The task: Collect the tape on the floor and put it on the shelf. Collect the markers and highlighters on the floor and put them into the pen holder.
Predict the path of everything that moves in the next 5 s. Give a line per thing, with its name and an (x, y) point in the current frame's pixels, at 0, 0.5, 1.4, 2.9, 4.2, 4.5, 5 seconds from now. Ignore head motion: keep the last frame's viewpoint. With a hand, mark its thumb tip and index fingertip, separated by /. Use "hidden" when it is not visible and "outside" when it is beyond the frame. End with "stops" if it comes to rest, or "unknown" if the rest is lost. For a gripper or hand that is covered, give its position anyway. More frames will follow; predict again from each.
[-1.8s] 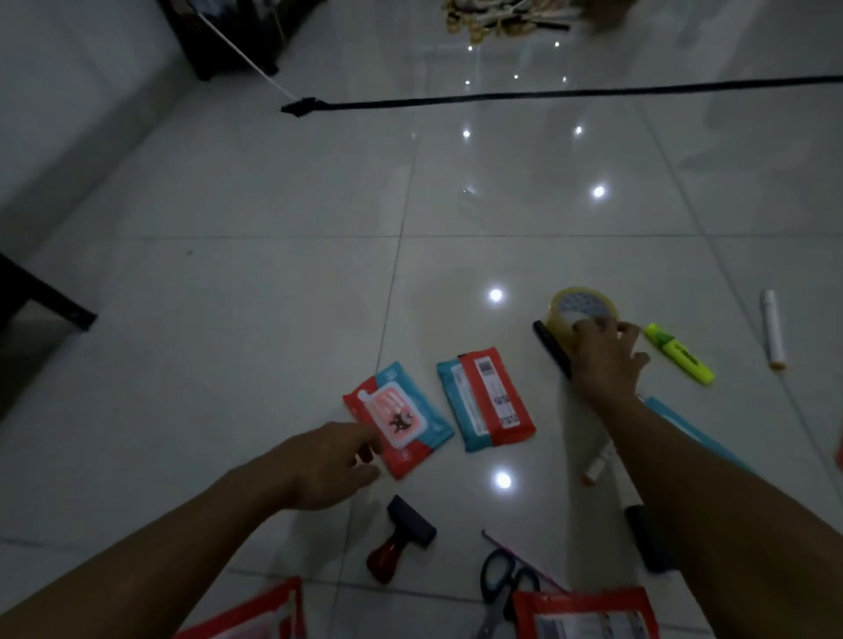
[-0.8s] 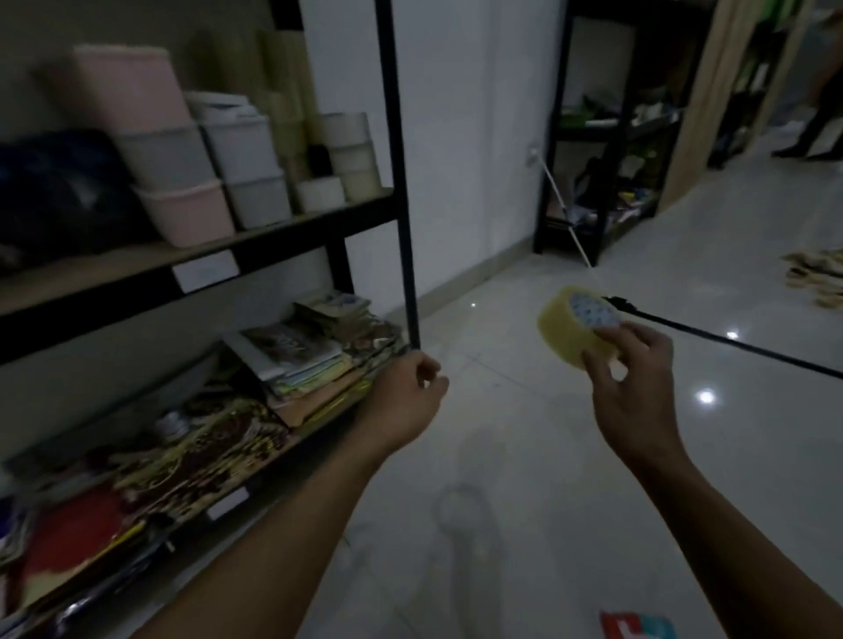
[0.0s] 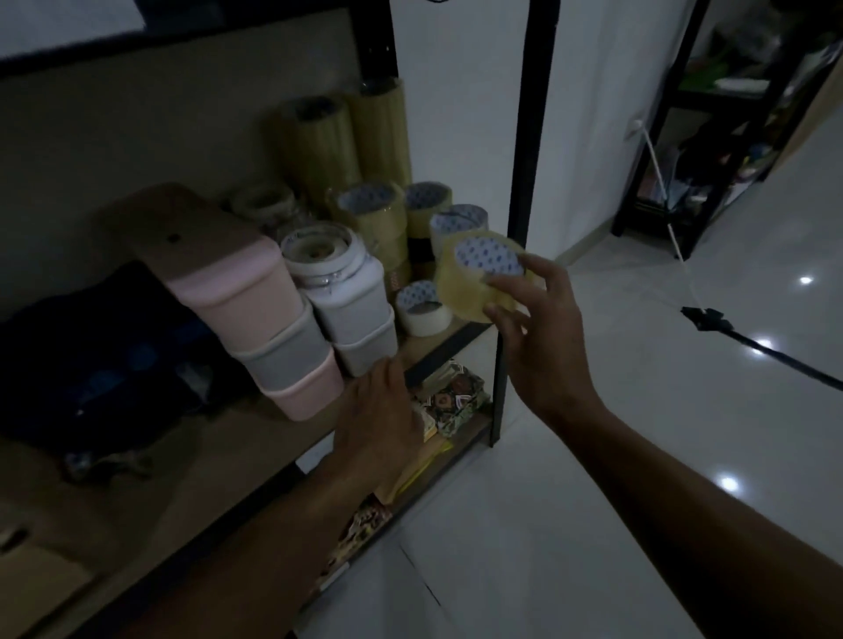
roll of clear yellowish tape: (479, 274) (427, 96) (405, 144) (605, 268) hidden hidden hidden
left hand: (421, 404)/(402, 356) (415, 221)/(391, 178) (403, 248)/(379, 182) outside outside outside outside
right hand: (492, 307)/(488, 282) (456, 165)/(449, 136) (430, 204)/(426, 165) outside outside outside outside

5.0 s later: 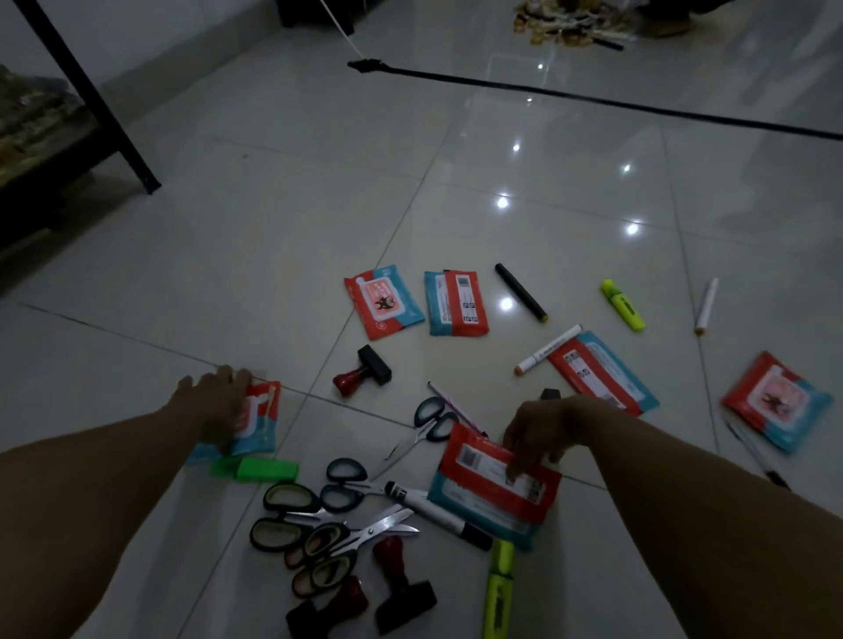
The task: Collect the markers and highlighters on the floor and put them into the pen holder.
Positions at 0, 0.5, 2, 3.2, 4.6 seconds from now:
red and blue wipes pack with pink lid: (244, 422) (230, 418) (305, 381) (311, 376) (311, 376)
red and blue wipes pack with barcode: (494, 484) (502, 432) (482, 345) (469, 340) (469, 340)
white marker with black cap: (439, 515) (439, 515) (439, 515) (439, 515) (520, 455)
long white marker: (655, 518) (655, 518) (655, 518) (655, 518) (648, 486)
left hand: (231, 449)/(245, 373) (248, 415)/(235, 392) (297, 368)/(301, 374) (452, 392)/(461, 381) (512, 461)/(502, 451)
right hand: (513, 469)/(503, 459) (518, 412)/(516, 411) (492, 335)/(494, 324) (620, 378)/(610, 369) (650, 474)/(647, 474)

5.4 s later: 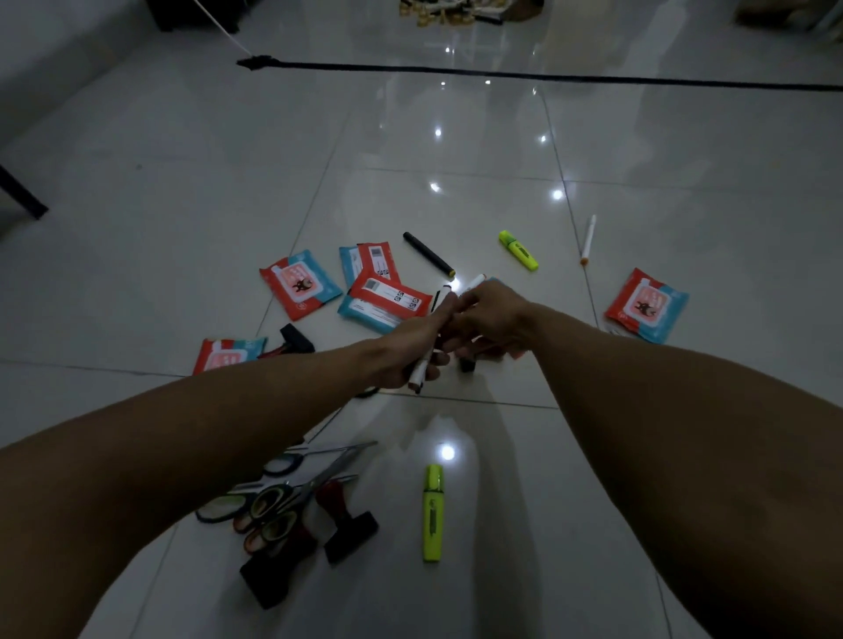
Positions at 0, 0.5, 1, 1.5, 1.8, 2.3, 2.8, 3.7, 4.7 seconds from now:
white marker with black cap: (427, 336) (393, 316) (526, 316) (629, 361) (613, 350) (587, 346) (522, 320) (448, 288) (395, 288)
long white marker: (431, 343) (400, 319) (540, 319) (642, 366) (626, 353) (601, 351) (537, 323) (460, 288) (405, 288)
white marker: hidden hidden hidden outside outside (694, 350) (612, 316) (470, 295) hidden
white marker with orange end: (472, 285) (472, 285) (472, 285) (472, 285) (472, 285) (472, 285) (472, 285) hidden (441, 274)
thin pen with black grip: (641, 360) (641, 360) (641, 360) (641, 360) (641, 360) (641, 360) (596, 347) (480, 322) hidden
left hand: (453, 294)/(459, 333) (426, 316)/(418, 322) (552, 327)/(536, 332) (653, 381)/(639, 377) (642, 360)/(625, 363) (618, 336)/(605, 344) (549, 312)/(541, 315) (487, 282)/(473, 294) (429, 267)/(420, 284)
right hand: (446, 324)/(444, 325) (485, 295)/(487, 313) (702, 365)/(692, 371) outside outside (682, 368)/(690, 369) (595, 340)/(598, 339) (482, 306)/(474, 313) (437, 270)/(442, 288)

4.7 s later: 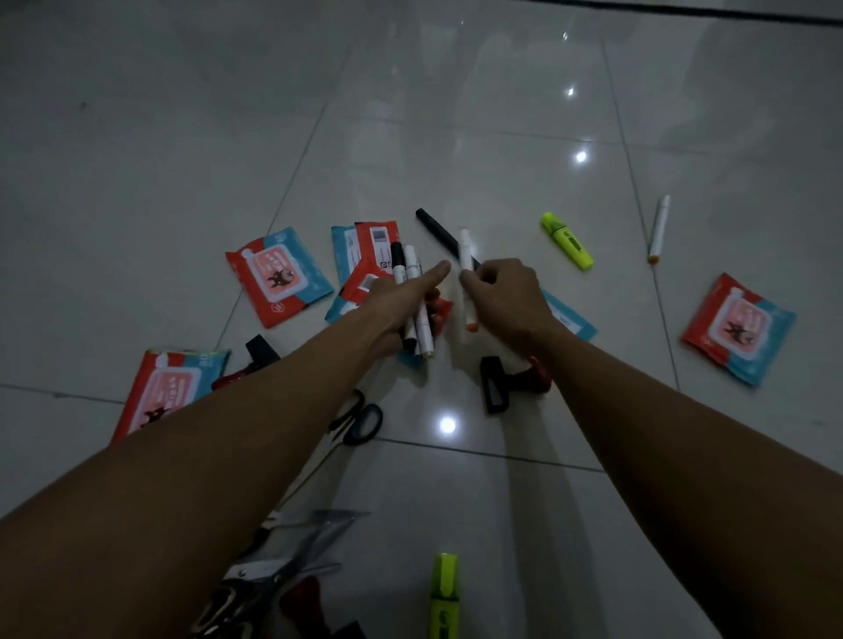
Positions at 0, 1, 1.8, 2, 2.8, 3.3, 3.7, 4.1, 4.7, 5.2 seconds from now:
white marker with black cap: (403, 296) (378, 294) (409, 273) (462, 280) (452, 298) (441, 302) (363, 290) (307, 284) (191, 269) (92, 288)
long white marker: (418, 300) (389, 298) (426, 274) (477, 287) (467, 305) (461, 310) (382, 297) (328, 289) (215, 268) (112, 277)
white marker with orange end: (468, 278) (406, 298) (448, 281) (496, 292) (485, 312) (482, 319) hidden hidden hidden hidden
black marker with yellow end: (443, 236) (443, 243) (423, 249) (478, 268) (466, 292) (463, 293) (390, 273) (342, 271) (242, 239) (156, 253)
white marker with amber end: (659, 229) (659, 229) (659, 229) (659, 229) (635, 267) (553, 238) (408, 271) (359, 269) (266, 243) (178, 252)
left hand: (452, 268)/(437, 289) (429, 282)/(410, 284) (457, 253)/(447, 255) (510, 279)/(499, 276) (511, 278)/(491, 285) (507, 270)/(486, 287) (430, 250)/(404, 270) (372, 277)/(354, 276) (266, 238)/(253, 251) (166, 246)/(163, 260)
right hand: (463, 271)/(468, 296) (466, 268)/(472, 271) (500, 246)/(495, 267) (626, 262)/(626, 256) (636, 303)/(650, 292) (562, 284)/(559, 288) (431, 315)/(426, 321) (359, 332)/(369, 319) (263, 346)/(250, 357) (146, 385)/(163, 370)

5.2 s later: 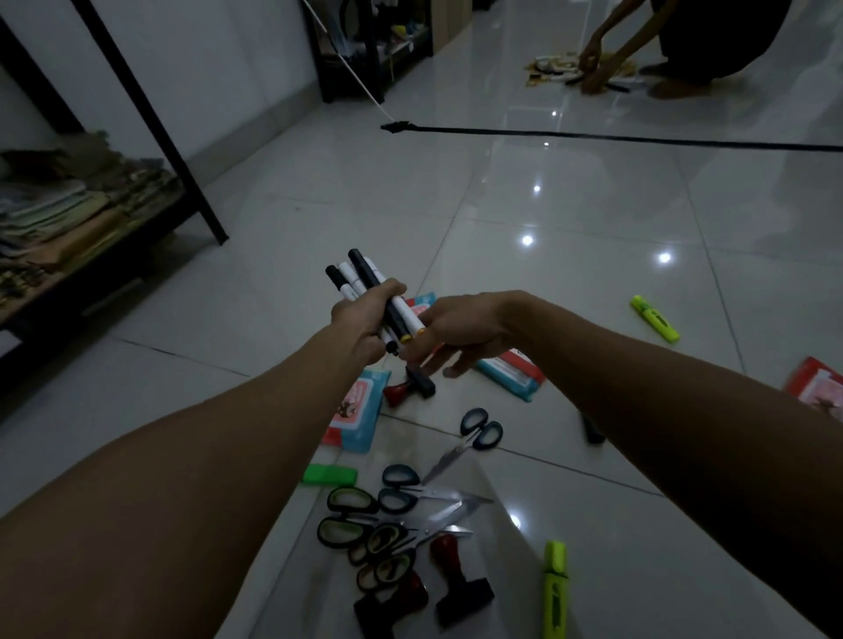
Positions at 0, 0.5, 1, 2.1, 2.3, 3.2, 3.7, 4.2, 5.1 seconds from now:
white marker with black cap: (361, 308) (276, 250) hidden hidden hidden hidden hidden hidden hidden
long white marker: (371, 303) (286, 242) hidden hidden hidden hidden hidden hidden hidden
black marker with yellow end: (379, 295) (302, 240) hidden hidden hidden hidden hidden hidden hidden
white marker with amber end: (394, 295) (314, 241) hidden hidden hidden hidden hidden hidden hidden
left hand: (406, 288)/(394, 297) (329, 239)/(317, 240) unknown
right hand: (405, 356)/(405, 353) (293, 292)/(284, 284) unknown

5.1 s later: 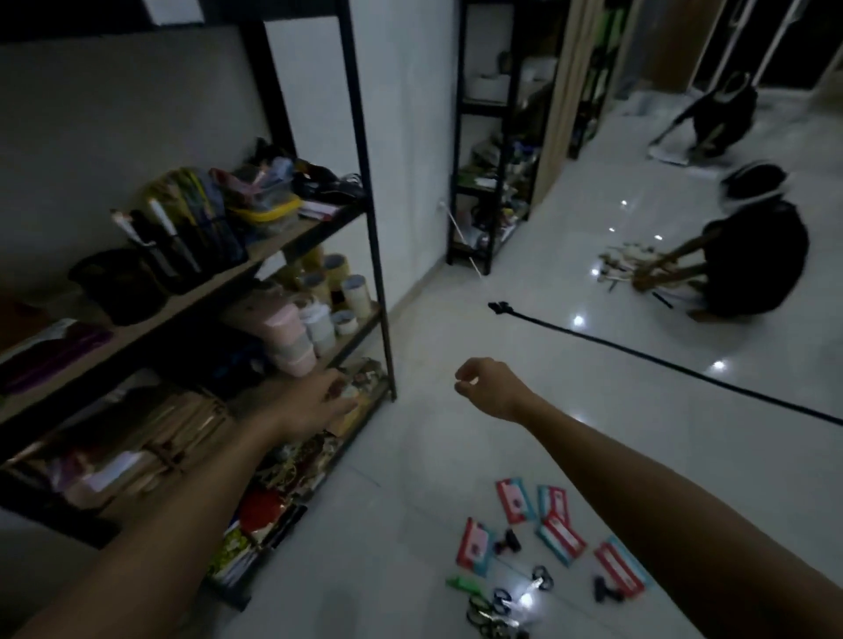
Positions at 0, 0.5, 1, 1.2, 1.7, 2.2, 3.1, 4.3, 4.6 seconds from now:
green highlighter: (464, 585) (464, 585) (464, 585) (464, 585) (464, 585) (468, 588) (534, 591) (576, 596) (584, 578)
yellow highlighter: hidden outside outside outside outside outside outside (587, 603) (596, 580)
left hand: (359, 396)/(349, 388) (502, 427)/(495, 423) (536, 497)/(534, 493) (529, 522)/(528, 519) (474, 564)/(471, 562) (463, 589)/(471, 566) (538, 599)/(534, 598) (588, 588)/(588, 589) (595, 567)/(597, 566)
right hand: (457, 383)/(459, 377) (608, 447)/(607, 442) (611, 521)/(610, 515) (602, 544)/(601, 537) (595, 568)/(599, 565) (584, 573)/(580, 562) (597, 569)/(595, 562) (638, 566)/(637, 565) (653, 561)/(660, 556)

